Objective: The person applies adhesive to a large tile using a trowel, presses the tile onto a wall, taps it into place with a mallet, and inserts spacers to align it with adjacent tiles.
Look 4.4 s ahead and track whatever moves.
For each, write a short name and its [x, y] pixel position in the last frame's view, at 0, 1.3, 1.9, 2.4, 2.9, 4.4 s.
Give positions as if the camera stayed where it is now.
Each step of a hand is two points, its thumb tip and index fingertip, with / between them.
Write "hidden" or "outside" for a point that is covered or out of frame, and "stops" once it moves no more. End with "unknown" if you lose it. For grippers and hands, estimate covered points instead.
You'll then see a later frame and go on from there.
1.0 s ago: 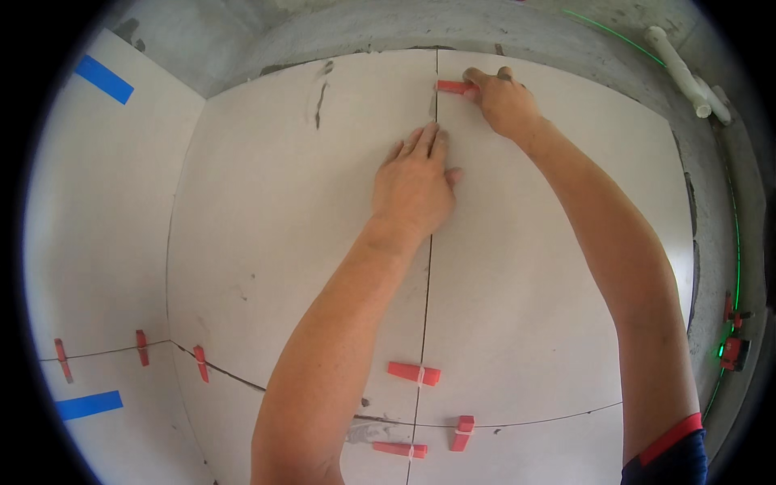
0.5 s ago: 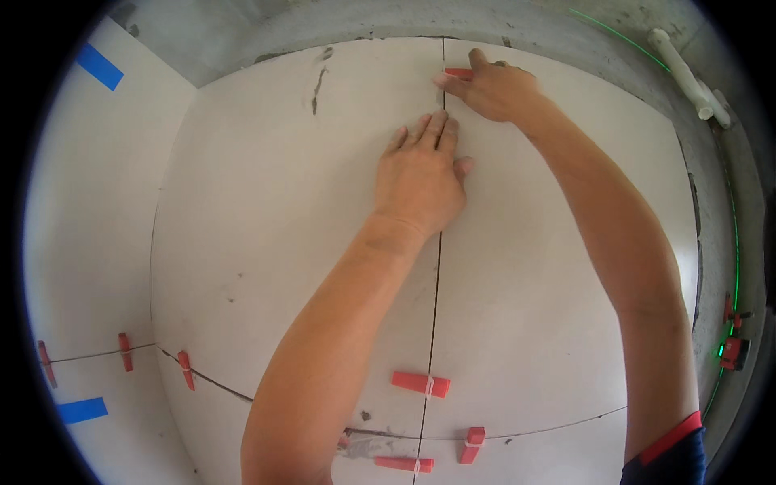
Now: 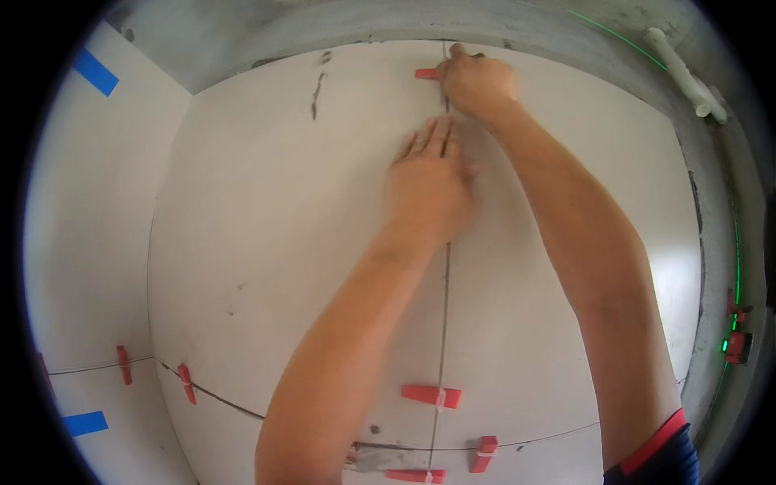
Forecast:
left hand: [465, 163]/[456, 122] [450, 272]/[432, 216] outside unknown
right hand: [437, 64]/[462, 60] [447, 97]/[502, 72] [437, 90]/[500, 68] [438, 205]/[489, 139] [569, 297]/[591, 254] [683, 458]/[709, 431]

